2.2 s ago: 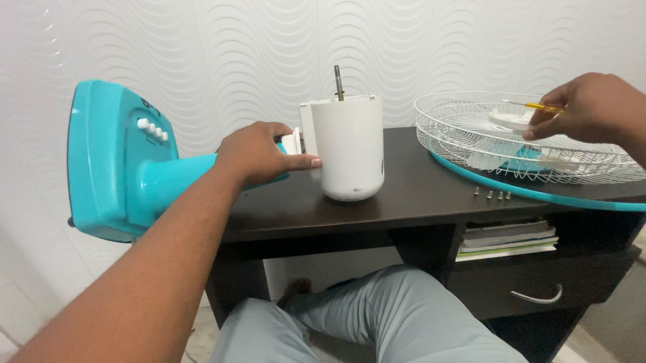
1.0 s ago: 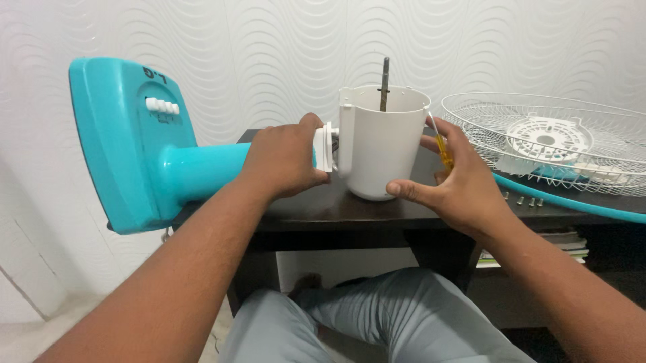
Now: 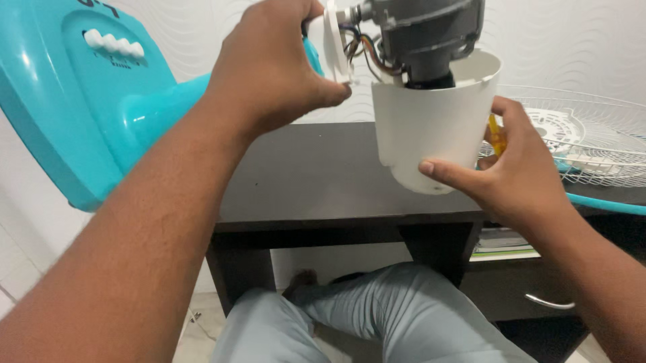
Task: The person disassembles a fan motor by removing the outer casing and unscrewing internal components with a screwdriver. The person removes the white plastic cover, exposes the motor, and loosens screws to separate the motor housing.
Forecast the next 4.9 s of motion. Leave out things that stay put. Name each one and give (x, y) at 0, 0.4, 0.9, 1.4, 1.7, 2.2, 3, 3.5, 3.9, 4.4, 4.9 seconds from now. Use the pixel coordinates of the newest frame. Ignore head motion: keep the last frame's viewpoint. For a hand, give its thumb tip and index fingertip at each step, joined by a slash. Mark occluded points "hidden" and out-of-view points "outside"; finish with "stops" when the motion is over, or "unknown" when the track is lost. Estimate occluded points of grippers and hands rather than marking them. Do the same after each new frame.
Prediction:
teal table fan body with motor: (172, 109) (198, 85) (221, 134) (223, 137) (223, 139) (223, 141) (226, 135) (233, 129) (269, 115) (300, 103) (301, 95)
white cup-shaped motor cover: (434, 126) (604, 66) outside outside outside outside outside stops
yellow-handled screwdriver: (495, 129) hidden hidden hidden hidden (645, 81) (423, 148) (425, 150) (435, 145) (435, 142) (429, 141)
left hand: (345, 92)/(321, 13) (347, 59)/outside (338, 138)/(336, 103) (338, 147)/(337, 114) (338, 150)/(333, 116) (333, 152)/(329, 117) (329, 154)/(330, 114) (327, 157)/(331, 118) (337, 146)/(347, 107) (348, 139)/(354, 89) (346, 143)/(317, 93)
right hand: (421, 171)/(485, 108) (551, 125)/(633, 52) (613, 122)/outside (620, 117)/outside (626, 109)/outside (579, 101)/(577, 103) (393, 170)/(398, 163) (396, 163)/(413, 173) (393, 165)/(423, 170) (386, 168)/(427, 172) (395, 169)/(423, 167)

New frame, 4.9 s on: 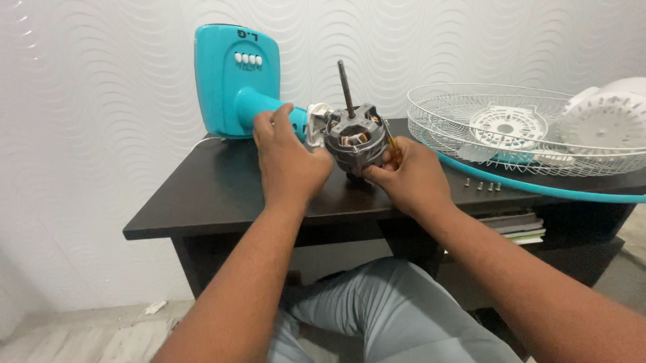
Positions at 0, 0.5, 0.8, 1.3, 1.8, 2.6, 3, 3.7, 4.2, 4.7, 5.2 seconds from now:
teal table fan body with motor: (268, 107) (259, 120) (253, 116) (253, 110) (251, 109) (250, 113) stops
yellow-handled screwdriver: (393, 144) (360, 149) (371, 147) (361, 163) (363, 170) (362, 178) (365, 177) (364, 177) (366, 176) (364, 176) (356, 172)
left hand: (316, 150)/(285, 104) (349, 146)/(298, 111) (338, 141)/(296, 105) (338, 142)/(297, 104) (342, 139)/(295, 104) stops
right hand: (364, 172)/(389, 169) (331, 173)/(350, 173) (362, 156)/(352, 157) (359, 163)/(361, 157) (369, 156)/(356, 161) (365, 169)/(362, 176) (368, 169)/(362, 173) (367, 169)/(363, 173) (368, 167)/(363, 172) (366, 165)/(358, 171) (368, 174)/(357, 170)

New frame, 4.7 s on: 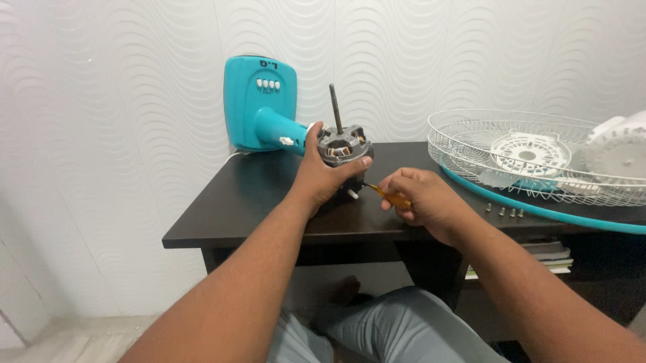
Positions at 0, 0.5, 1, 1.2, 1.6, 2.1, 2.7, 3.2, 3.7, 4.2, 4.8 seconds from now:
yellow-handled screwdriver: (386, 195) (379, 191) (372, 201) (370, 202) (374, 202) (368, 206) (365, 207) (364, 208) (358, 206) (358, 205) (366, 205)
left hand: (368, 161)/(318, 123) (368, 163)/(319, 125) (363, 163)/(318, 127) (363, 163)/(319, 126) (364, 163)/(319, 128) (360, 163)/(319, 127) (360, 163)/(319, 127) (360, 164)/(319, 127) (357, 168)/(318, 127) (355, 166)/(315, 126) (352, 165)/(312, 126)
right hand: (388, 185)/(381, 190) (390, 193)/(379, 189) (379, 198)/(377, 210) (378, 201)/(377, 214) (381, 198)/(378, 210) (377, 207)/(374, 214) (374, 216)/(371, 210) (370, 217)/(369, 206) (363, 201)/(376, 209) (363, 207)/(375, 212) (358, 208)/(370, 202)

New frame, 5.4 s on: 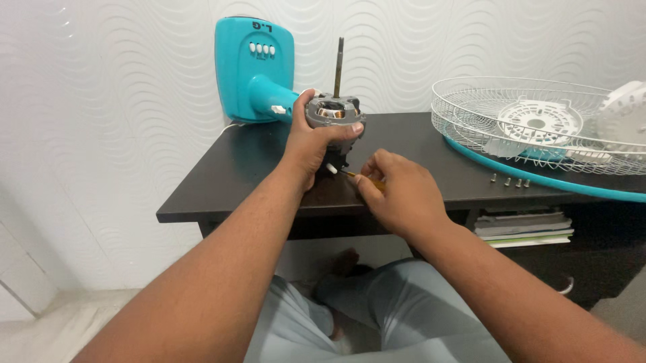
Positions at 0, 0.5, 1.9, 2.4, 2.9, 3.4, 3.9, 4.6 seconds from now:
yellow-handled screwdriver: (367, 180) (371, 169) (382, 174) (380, 175) (376, 178) stops
right hand: (358, 178)/(371, 175) (383, 159)/(383, 167) (373, 175)/(383, 177) (372, 177)/(381, 175) (370, 176)/(376, 181) (372, 185)/(371, 171) (366, 183)/(380, 175) (369, 183)/(369, 177)

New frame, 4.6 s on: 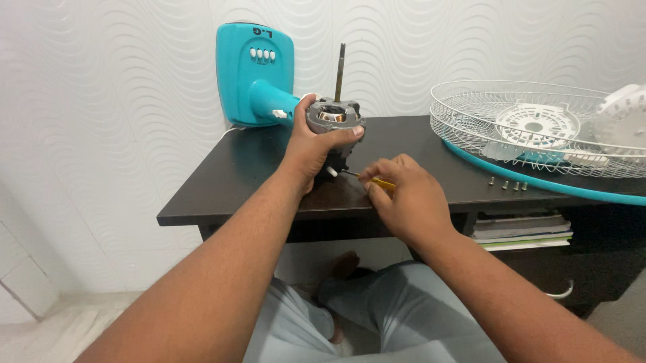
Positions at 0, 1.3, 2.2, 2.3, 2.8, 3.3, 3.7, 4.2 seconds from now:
right hand: (369, 186)/(369, 179) (370, 182)/(370, 177) (369, 178)/(376, 179) (375, 180)/(377, 181) (370, 185)/(373, 174) (374, 185)/(380, 179) (375, 185)/(381, 183) (377, 175)/(383, 183)

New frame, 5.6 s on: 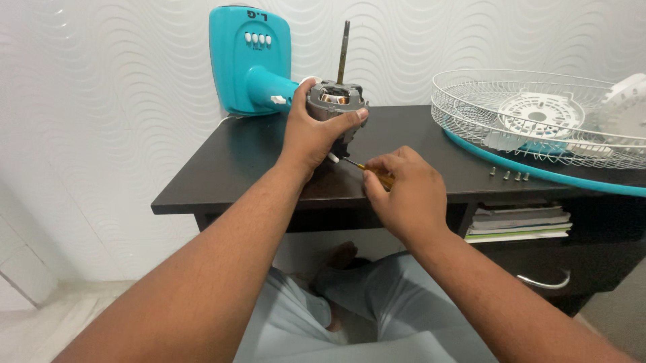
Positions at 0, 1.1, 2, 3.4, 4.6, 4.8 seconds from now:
yellow-handled screwdriver: (368, 170) (369, 170) (362, 170) (396, 141) (370, 134) (368, 135)
right hand: (366, 174)/(368, 167) (363, 175)/(369, 169) (372, 174)/(372, 173) (383, 156)/(394, 151) (349, 159)/(366, 145) (346, 158)/(364, 145)

